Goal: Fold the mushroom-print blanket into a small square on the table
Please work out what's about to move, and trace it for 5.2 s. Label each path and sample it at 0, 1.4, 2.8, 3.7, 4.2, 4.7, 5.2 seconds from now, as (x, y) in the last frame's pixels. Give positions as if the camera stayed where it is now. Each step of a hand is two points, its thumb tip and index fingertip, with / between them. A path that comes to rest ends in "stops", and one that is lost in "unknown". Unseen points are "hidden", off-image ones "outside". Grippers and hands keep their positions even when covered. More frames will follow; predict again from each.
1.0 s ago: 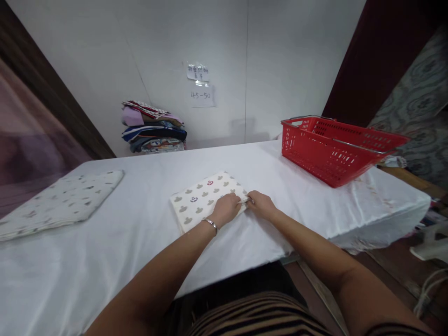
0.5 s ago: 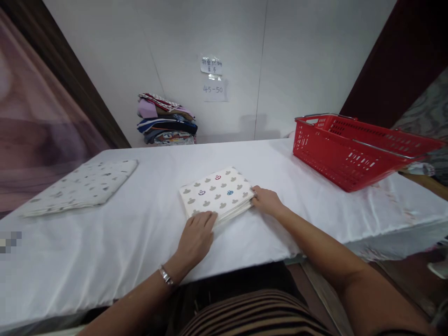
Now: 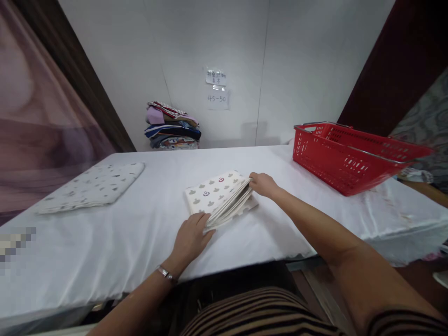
left hand: (212, 229)/(210, 215) (208, 219)/(217, 207) (182, 157)/(182, 154) (193, 198)/(205, 189) (204, 216)/(213, 210) (209, 222)/(214, 211) (210, 221)/(214, 214)

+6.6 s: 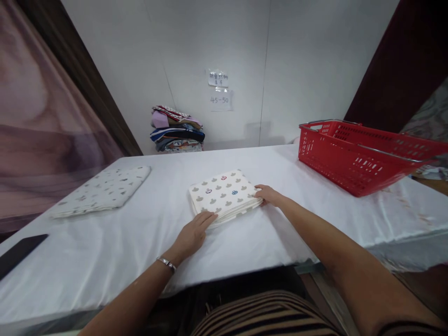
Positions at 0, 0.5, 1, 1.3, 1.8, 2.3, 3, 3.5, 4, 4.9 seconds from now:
left hand: (196, 232)/(216, 216) (202, 234)/(211, 220) (217, 213)/(214, 204) (208, 187)/(207, 181) (193, 196)/(194, 185) (191, 191)/(198, 187) (225, 205)/(226, 193) (236, 211)/(239, 196) (236, 211)/(240, 198) (220, 192)/(216, 182)
right hand: (254, 196)/(253, 188) (253, 195)/(248, 182) (240, 197)/(238, 189) (228, 188)/(228, 179) (229, 198)/(227, 189) (229, 201)/(222, 195) (241, 172)/(239, 172) (233, 168)/(234, 171) (233, 169)/(233, 169) (227, 191)/(227, 183)

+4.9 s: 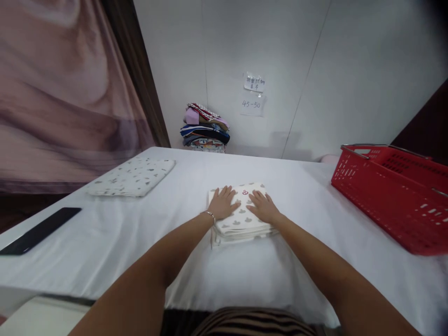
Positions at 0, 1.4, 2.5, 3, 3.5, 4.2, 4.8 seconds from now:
mushroom-print blanket: (242, 212) (244, 211) (260, 214) (251, 217) (250, 221) (248, 221) (250, 218)
left hand: (239, 203)/(236, 191) (205, 241)/(230, 229) (221, 196)/(224, 178) (223, 192)/(225, 196) unknown
right hand: (248, 204)/(248, 194) (274, 208)/(278, 202) (325, 190)/(314, 196) (273, 191)/(277, 193) (266, 190)/(269, 195) unknown

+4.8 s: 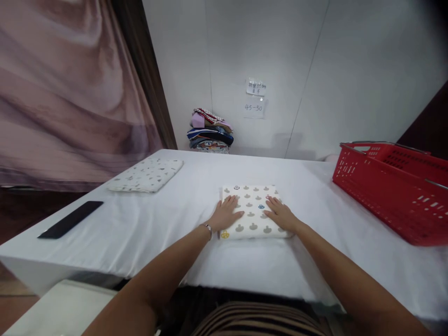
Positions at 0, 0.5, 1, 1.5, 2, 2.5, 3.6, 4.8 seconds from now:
left hand: (242, 212)/(238, 199) (227, 225)/(222, 229) (234, 228)/(228, 243) (224, 213)/(226, 216) (224, 208)/(226, 207) (225, 205)/(227, 202) (228, 203)/(223, 199) (230, 203)/(221, 194)
right hand: (266, 212)/(264, 202) (284, 214)/(288, 209) (286, 214)/(290, 207) (286, 213)/(290, 208) (236, 193)/(232, 189) (229, 185)/(227, 186) (223, 191)/(224, 192) (276, 198)/(276, 192)

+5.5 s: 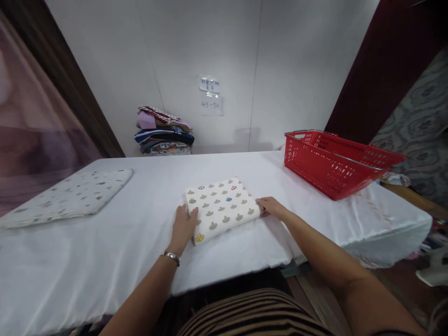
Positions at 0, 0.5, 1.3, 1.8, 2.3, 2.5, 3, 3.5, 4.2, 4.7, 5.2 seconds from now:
mushroom-print blanket: (221, 206) (221, 208) (249, 199) (251, 203) (252, 204) (252, 204) (251, 202) stops
left hand: (197, 209)/(188, 205) (196, 200)/(195, 203) (229, 204)/(232, 202) (232, 185)/(229, 190) (233, 183)/(229, 185) (230, 183)/(228, 187) (231, 183)/(228, 189) (229, 193)/(226, 197) (226, 200)/(223, 206) (223, 220)/(222, 219) (220, 210)/(221, 212)
right hand: (254, 199)/(254, 205) (248, 200)/(249, 203) (253, 205)/(253, 195) (264, 191)/(267, 186) (265, 196)/(269, 190) (264, 197)/(268, 190) (265, 198)/(269, 191) (267, 206)/(271, 198) (265, 210)/(266, 200) (227, 217)/(225, 217) (225, 223)/(223, 220)

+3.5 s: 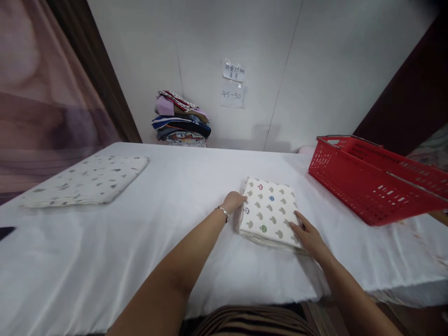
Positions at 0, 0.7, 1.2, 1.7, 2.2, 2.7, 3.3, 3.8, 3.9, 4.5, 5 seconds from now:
left hand: (248, 199)/(244, 203) (246, 208)/(242, 214) (242, 232)/(239, 230) (239, 220)/(239, 222) (242, 210)/(240, 213) (259, 202)/(256, 192) (262, 193)/(259, 184) (255, 191)/(248, 182) (252, 195)/(243, 188) (250, 201)/(240, 193) (258, 235)/(259, 232)
right hand: (292, 222)/(295, 212) (291, 228)/(291, 214) (247, 230)/(244, 229) (244, 237)/(241, 232) (266, 229)/(262, 218) (274, 202)/(275, 192) (272, 192)/(275, 184) (293, 200)/(294, 196) (297, 206)/(299, 204) (290, 199)/(291, 193) (298, 230)/(288, 220)

